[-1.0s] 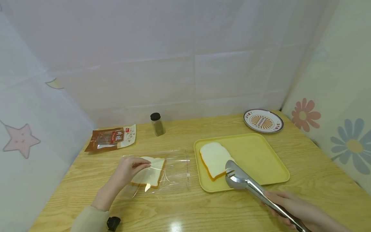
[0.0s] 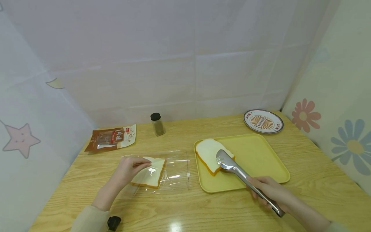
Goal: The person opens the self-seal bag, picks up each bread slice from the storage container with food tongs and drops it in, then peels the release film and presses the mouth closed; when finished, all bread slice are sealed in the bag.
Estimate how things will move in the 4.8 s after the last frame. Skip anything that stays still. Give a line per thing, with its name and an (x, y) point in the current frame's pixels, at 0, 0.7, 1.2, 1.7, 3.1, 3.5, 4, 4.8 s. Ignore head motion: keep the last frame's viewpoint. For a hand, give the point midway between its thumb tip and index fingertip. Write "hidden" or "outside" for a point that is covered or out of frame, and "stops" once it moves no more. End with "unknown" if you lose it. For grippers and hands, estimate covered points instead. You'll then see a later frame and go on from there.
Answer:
metal food tongs: (248, 180) (242, 175) (239, 173) (238, 172) (236, 177) (230, 176) (221, 172) (208, 169)
white bread slice: (214, 155) (214, 155) (213, 155) (213, 155) (203, 170) (196, 173) (188, 171) (177, 170)
right hand: (243, 184) (236, 179) (233, 177) (233, 176) (234, 181) (228, 181) (219, 176) (207, 171)

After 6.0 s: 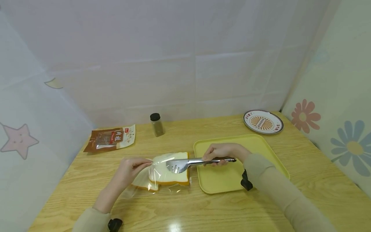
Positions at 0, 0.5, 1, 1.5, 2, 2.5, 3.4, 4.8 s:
metal food tongs: (200, 162) (193, 162) (193, 162) (190, 163) (182, 164) (178, 164) (188, 160) (225, 159)
white bread slice: (170, 168) (163, 168) (161, 167) (158, 169) (153, 170) (150, 170) stops
white bread slice: (143, 177) (140, 180) (139, 182) (137, 183) (141, 186) stops
left hand: (146, 164) (146, 163) (144, 164) (143, 161) (146, 160) (145, 157) (143, 156) (142, 155)
right hand: (199, 163) (193, 163) (192, 164) (189, 165) (184, 166) (178, 166) (187, 163) (223, 162)

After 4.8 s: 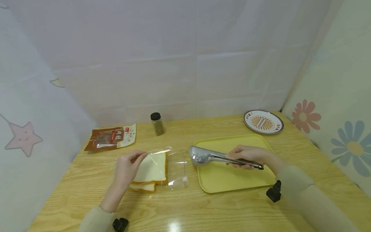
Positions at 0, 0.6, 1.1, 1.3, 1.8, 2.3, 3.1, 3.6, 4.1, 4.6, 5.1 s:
metal food tongs: (225, 158) (247, 160) (268, 160) (276, 161) (295, 158) (308, 157) stops
right hand: (223, 161) (247, 164) (268, 165) (275, 166) (290, 160) (305, 160) stops

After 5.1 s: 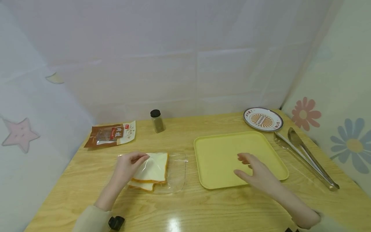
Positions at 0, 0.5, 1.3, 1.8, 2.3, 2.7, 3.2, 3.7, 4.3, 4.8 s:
white bread slice: (140, 184) (140, 184) (140, 185) (141, 183) (141, 184) (141, 184) (138, 183) (141, 184) (141, 187) (144, 195)
left hand: (144, 157) (144, 157) (143, 156) (142, 153) (145, 158) (144, 158) (150, 143) (166, 150) (159, 151) (148, 145)
right hand: (231, 163) (194, 198) (162, 203) (163, 184) (162, 180) (160, 179) (160, 183) (160, 184) (168, 183) (178, 171)

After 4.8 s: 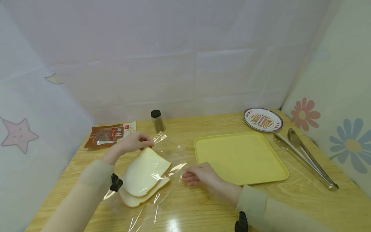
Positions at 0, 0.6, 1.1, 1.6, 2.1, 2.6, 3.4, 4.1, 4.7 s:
white bread slice: (146, 172) (151, 170) (155, 155) (156, 142) (155, 142) (154, 147) (157, 150) (154, 157) (154, 154)
white bread slice: (145, 196) (157, 196) (161, 172) (165, 144) (176, 140) (175, 146) hidden hidden (174, 146)
clear self-seal plastic bag: (150, 178) (157, 175) (163, 159) (164, 144) (163, 143) (162, 145) (164, 147) stops
left hand: (148, 146) (141, 141) (136, 132) (133, 120) (127, 118) (126, 120) (130, 127) (133, 131) (127, 127)
right hand: (179, 172) (186, 152) (190, 133) (191, 116) (189, 113) (182, 132) (185, 131) (177, 143) (182, 129)

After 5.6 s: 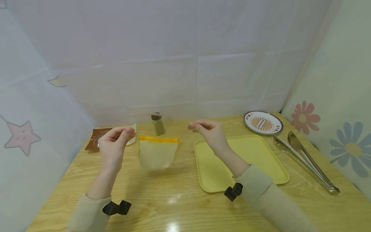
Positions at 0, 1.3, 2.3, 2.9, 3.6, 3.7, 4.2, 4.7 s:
white bread slice: (158, 153) (159, 161) (161, 165) stops
clear self-seal plastic bag: (162, 146) (164, 150) (165, 153) stops
left hand: (128, 128) (127, 137) (125, 135) (124, 133) (125, 132) stops
right hand: (184, 126) (187, 128) (189, 128) (191, 129) (173, 114) (158, 119) (128, 130) (126, 130)

